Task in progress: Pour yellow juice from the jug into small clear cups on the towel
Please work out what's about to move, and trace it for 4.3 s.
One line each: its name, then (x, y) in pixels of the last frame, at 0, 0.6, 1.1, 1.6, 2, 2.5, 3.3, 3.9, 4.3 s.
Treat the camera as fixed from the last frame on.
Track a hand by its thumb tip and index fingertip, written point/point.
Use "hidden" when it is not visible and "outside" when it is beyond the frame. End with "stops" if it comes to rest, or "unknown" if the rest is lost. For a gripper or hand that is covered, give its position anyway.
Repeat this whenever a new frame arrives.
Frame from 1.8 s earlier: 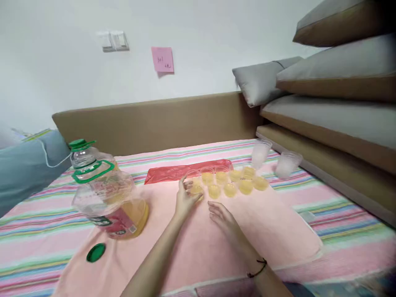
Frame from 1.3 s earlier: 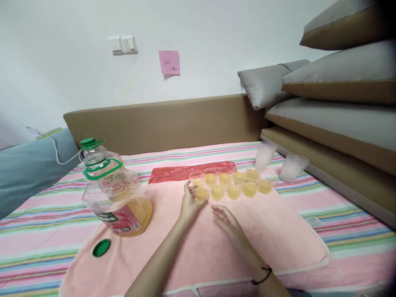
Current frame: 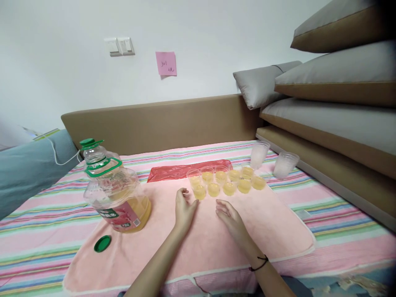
left hand: (197, 200)/(189, 190) (217, 206)/(217, 198) (218, 207)/(220, 198) (219, 207)/(219, 198) (219, 207)/(220, 199) (220, 208)/(220, 199) (201, 204)/(197, 193) (202, 205)/(196, 194) (202, 213)/(201, 216)
right hand: (216, 210)/(217, 202) (218, 202)/(220, 188) (217, 200)/(218, 189) (217, 200)/(219, 190) (216, 200)/(217, 189) (216, 200)/(218, 189) (220, 204)/(222, 196) (229, 202)/(229, 196) (269, 202)/(266, 201)

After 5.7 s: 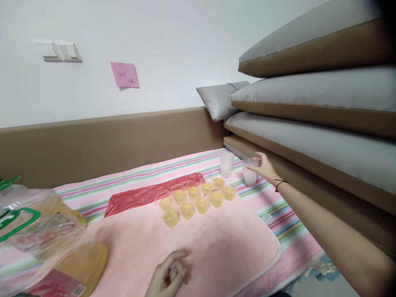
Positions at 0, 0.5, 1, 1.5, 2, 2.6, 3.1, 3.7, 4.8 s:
clear juice jug with pink label: (49, 256) (49, 256) (49, 256) (49, 256) (49, 256) (49, 256) (49, 256) (49, 256) (57, 269)
small clear plastic cup: (251, 170) (251, 172) (252, 166) (224, 206) (179, 253) (173, 247) (182, 244) (177, 266) (177, 266)
left hand: (185, 267)/(189, 257) (191, 278)/(193, 262) (190, 279)/(194, 260) (188, 274)/(190, 258) (182, 266)/(171, 239) (178, 253)/(171, 237) (183, 256)/(177, 237) (150, 274)/(154, 259) outside
right hand: (246, 167)/(255, 153) (248, 170)/(260, 155) (249, 164)/(263, 149) (224, 210)/(237, 181) (181, 264)/(190, 226) (187, 251)/(191, 232) (192, 248)/(196, 232) (209, 228)/(216, 220) outside

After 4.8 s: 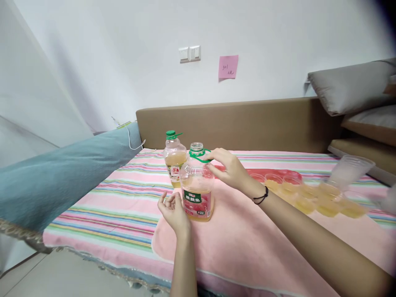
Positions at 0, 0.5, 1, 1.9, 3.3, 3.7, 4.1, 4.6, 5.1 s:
clear juice jug with pink label: (198, 186) (199, 184) (197, 184) (209, 195) outside outside outside outside outside
left hand: (177, 193)/(166, 193) (204, 191)/(177, 183) (212, 197)/(181, 185) (216, 211)/(198, 187) (354, 274)/(344, 250) outside unknown
right hand: (208, 164)/(202, 163) (211, 157)/(209, 158) (206, 169)/(204, 158) (213, 178)/(215, 160) outside outside outside outside/(383, 233) outside/(368, 233)

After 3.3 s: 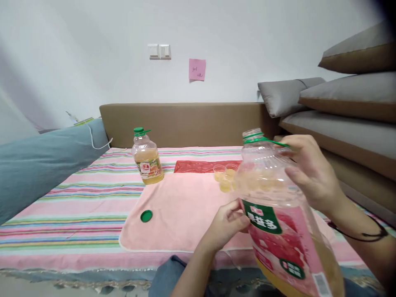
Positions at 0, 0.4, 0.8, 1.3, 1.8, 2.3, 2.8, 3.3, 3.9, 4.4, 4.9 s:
clear juice jug with pink label: (282, 219) (328, 247) (315, 256) (314, 266) stops
left hand: (252, 218)/(256, 208) (317, 273)/(310, 236) outside/(330, 262) (327, 294)/(318, 267) (319, 286)/(316, 263) (316, 285)/(315, 263) (312, 281)/(313, 263) (311, 280)/(313, 266) (308, 276)/(312, 264) (307, 276)/(312, 263) (304, 273)/(311, 262)
right hand: (279, 167)/(274, 148) (321, 195)/(309, 177) (304, 210)/(293, 191) (286, 209)/(276, 194) (279, 206)/(270, 196) (274, 206)/(266, 195) (272, 206)/(263, 195) (269, 205)/(262, 197) (267, 204)/(261, 197) stops

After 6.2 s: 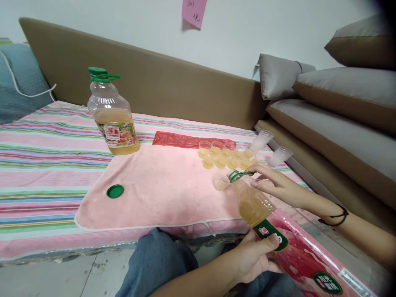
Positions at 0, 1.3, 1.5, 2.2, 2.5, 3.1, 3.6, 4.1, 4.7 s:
clear juice jug with pink label: (287, 233) (287, 234) (287, 233) (287, 233) (287, 233) (287, 230) (282, 222) (215, 175) (145, 150)
left hand: (278, 240)/(278, 230) (278, 241)/(279, 231) (278, 241)/(279, 231) (279, 241)/(279, 230) (279, 241)/(280, 230) (280, 238)/(278, 225) (284, 236)/(271, 207) (211, 220)/(197, 174) (154, 171)/(133, 157)
right hand: (251, 184)/(245, 177) (251, 183)/(244, 176) (251, 183)/(244, 176) (251, 183)/(244, 176) (251, 182)/(244, 176) (253, 179)/(246, 172) (272, 171)/(261, 155) (245, 172)/(237, 124) (161, 140)/(158, 115)

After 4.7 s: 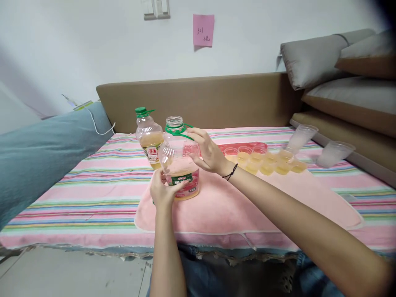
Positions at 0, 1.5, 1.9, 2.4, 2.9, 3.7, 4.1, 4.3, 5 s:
clear juice jug with pink label: (179, 163) (169, 162) (167, 162) stops
small clear plastic cup: hidden (252, 189) (252, 190) (252, 188) (253, 186) (311, 176) (315, 172) stops
left hand: (187, 180)/(170, 169) (170, 173)/(156, 160) (170, 172)/(158, 159) (161, 169)/(152, 163) (224, 180)/(229, 193) (304, 181)/(297, 167) (312, 181)/(306, 167) (315, 179)/(310, 166) (317, 180)/(307, 164)
right hand: (191, 154)/(186, 135) (255, 199)/(253, 183) (254, 195)/(252, 183) (255, 193)/(254, 180) (257, 190)/(257, 180) (316, 175)/(316, 167) (321, 167)/(325, 161) (316, 168)/(322, 162) (314, 171)/(319, 166)

